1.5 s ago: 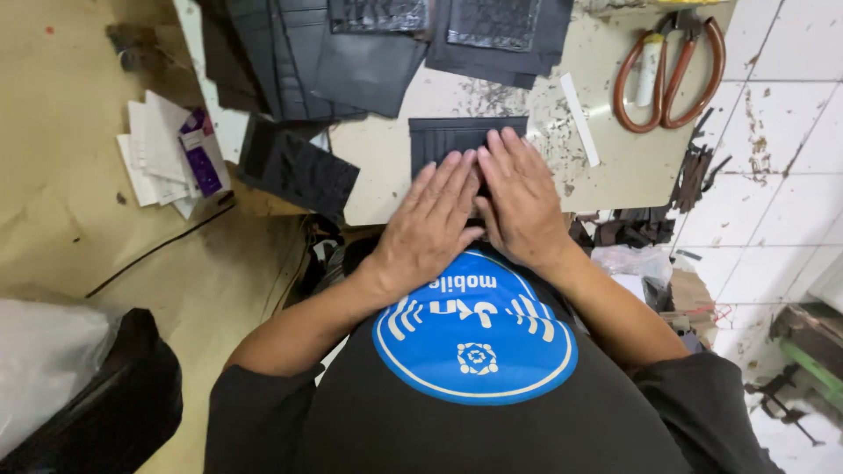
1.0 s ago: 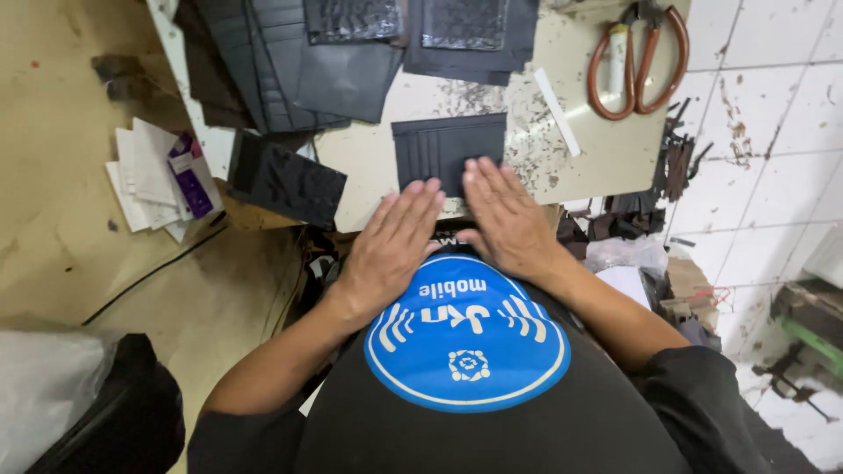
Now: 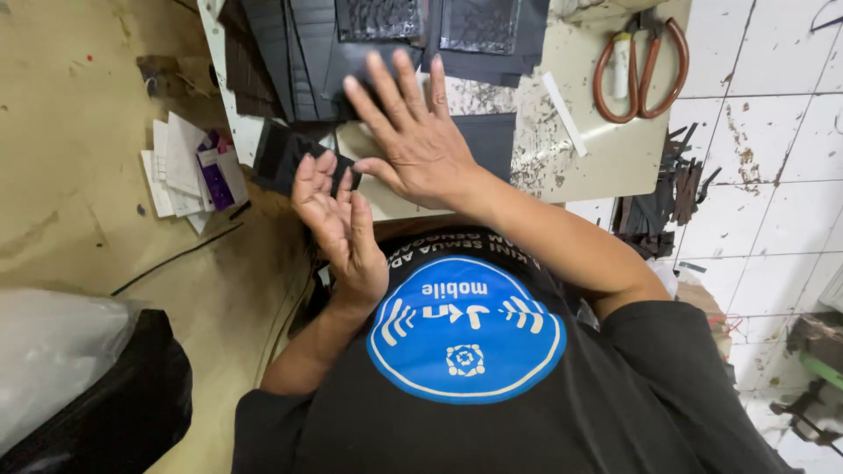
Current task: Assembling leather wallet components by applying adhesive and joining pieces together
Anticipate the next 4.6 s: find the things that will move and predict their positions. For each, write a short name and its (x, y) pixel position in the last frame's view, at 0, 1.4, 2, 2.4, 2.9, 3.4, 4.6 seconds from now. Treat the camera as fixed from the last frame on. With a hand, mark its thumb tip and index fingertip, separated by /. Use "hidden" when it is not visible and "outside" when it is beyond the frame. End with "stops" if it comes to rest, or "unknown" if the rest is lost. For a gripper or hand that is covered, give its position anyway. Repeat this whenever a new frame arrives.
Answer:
black leather card-slot panel: (477, 146) (566, 223) (804, 180) (676, 160) (643, 144) (608, 109) hidden
left hand: (355, 201)/(314, 163) (525, 224)/(528, 183) (582, 206)/(605, 181) (602, 192)/(614, 177) (607, 177)/(619, 165) (611, 179)/(627, 165) outside
right hand: (355, 170)/(353, 84) (565, 227)/(564, 216) (800, 197)/(810, 186) (676, 174)/(685, 161) (641, 158)/(647, 146) (607, 126)/(611, 112) (462, 149)/(455, 137)

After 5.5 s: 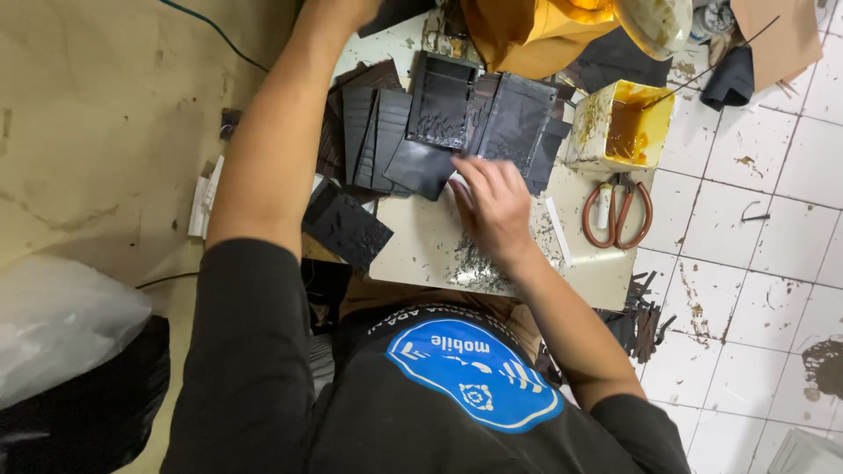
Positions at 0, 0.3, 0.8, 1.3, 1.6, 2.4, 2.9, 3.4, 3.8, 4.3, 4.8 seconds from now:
black leather card-slot panel: (441, 101) (443, 108) (576, 223) (502, 291) (483, 261) (481, 252) (479, 251) (478, 250) (478, 249) (483, 249) (474, 244)
black fabric lining piece: hidden (448, 213) (482, 253) (475, 240) (475, 240) (475, 240) (475, 240) hidden hidden hidden hidden
right hand: (453, 178)/(453, 161) (444, 149)/(443, 147) (629, 248)/(649, 250) (557, 305)/(576, 309) (529, 255)/(545, 253) (525, 246)/(538, 245) (524, 243)/(535, 242) (522, 241)/(531, 238) (521, 239)/(522, 235) (555, 226)/(564, 220) (565, 225)/(570, 213)

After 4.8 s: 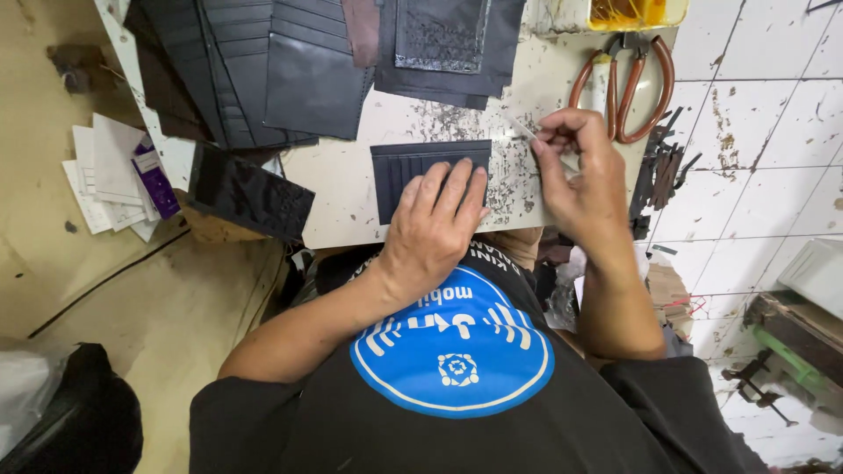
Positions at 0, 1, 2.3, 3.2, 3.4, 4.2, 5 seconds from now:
thin white strip: (540, 142) (519, 152) (518, 152) (417, 159) (417, 159) (412, 160) (409, 160)
left hand: (485, 203)/(481, 175) (486, 194)/(481, 160) (467, 212)/(453, 173) (383, 200)/(358, 167) (382, 196)/(355, 162) (377, 201)/(357, 171) (376, 199)/(360, 172)
right hand: (538, 141)/(543, 124) (516, 148)/(517, 120) (506, 148)/(509, 122) (385, 159)/(388, 139) stops

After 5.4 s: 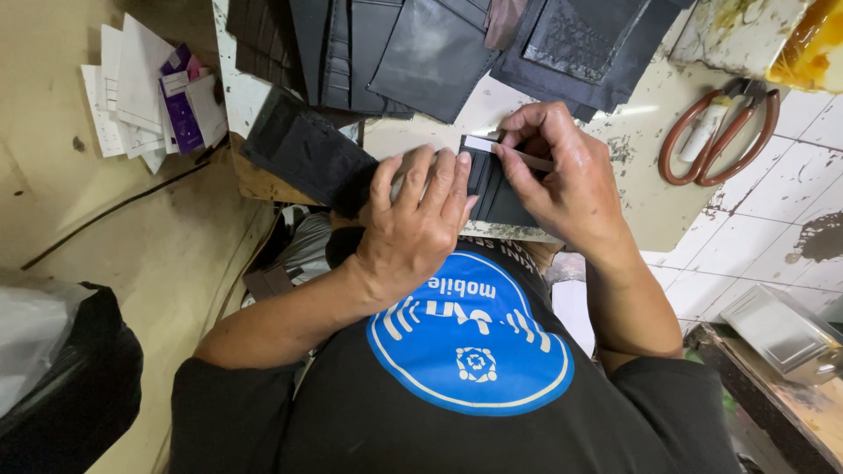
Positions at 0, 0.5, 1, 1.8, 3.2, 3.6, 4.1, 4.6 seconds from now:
thin white strip: (507, 153) (604, 151) (615, 172) (627, 164) stops
left hand: (473, 194)/(466, 160) (502, 201)/(485, 165) (571, 222)/(578, 175) (572, 220)/(581, 173) (489, 267)/(512, 220) (411, 263)/(411, 252) (398, 272)/(371, 228) (459, 214)/(431, 148)
right hand: (498, 151)/(508, 132) (598, 148)/(625, 125) (618, 172)/(638, 152) (634, 160)/(651, 147) (558, 210)/(563, 170) (485, 190)/(513, 116) (385, 211)/(402, 103) (613, 217)/(634, 111)

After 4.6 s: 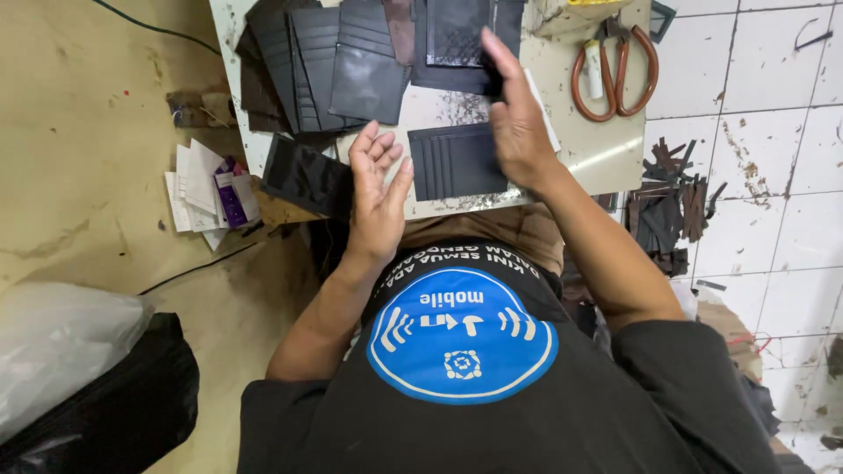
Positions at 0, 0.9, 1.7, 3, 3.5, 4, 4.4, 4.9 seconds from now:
black leather card-slot panel: (458, 161) (594, 207) (681, 92) hidden hidden hidden hidden hidden
black leather card-slot panel: (457, 32) (457, 32) (457, 32) (457, 32) (457, 32) (457, 32) (470, 19) (483, 8)
left hand: (405, 164)/(375, 127) (645, 248)/(672, 251) (650, 198)/(677, 174) (394, 65)/(393, 42) unknown
right hand: (492, 106)/(485, 42) (743, 192)/(783, 143) (725, 99)/(806, 100) (501, 155)/(507, 132) (479, 135)/(484, 109) (479, 138)/(485, 112) (474, 79)/(465, 35) (496, 54)/(488, 29)

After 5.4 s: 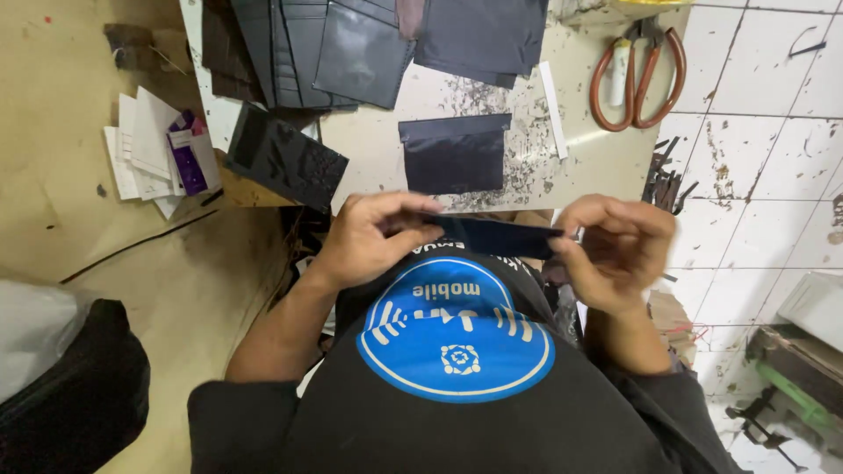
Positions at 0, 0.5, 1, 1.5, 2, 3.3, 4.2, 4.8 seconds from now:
black leather card-slot panel: (494, 237) (428, 180) (523, 215) (616, 184) (508, 228) (459, 165) stops
black fabric lining piece: hidden (486, 186) (506, 206) (518, 37) (480, 17) stops
left hand: (435, 231)/(439, 202) (410, 170)/(406, 171) (506, 178)/(516, 152) (493, 29)/(493, 19) (451, 218)/(450, 198) (407, 151)/(396, 165) stops
right hand: (560, 235)/(614, 208) (528, 156)/(565, 121) (565, 232)/(626, 206) (684, 202)/(770, 194) (575, 218)/(627, 193) (511, 134)/(532, 113) (508, 129)/(517, 115) (507, 133)/(510, 121)

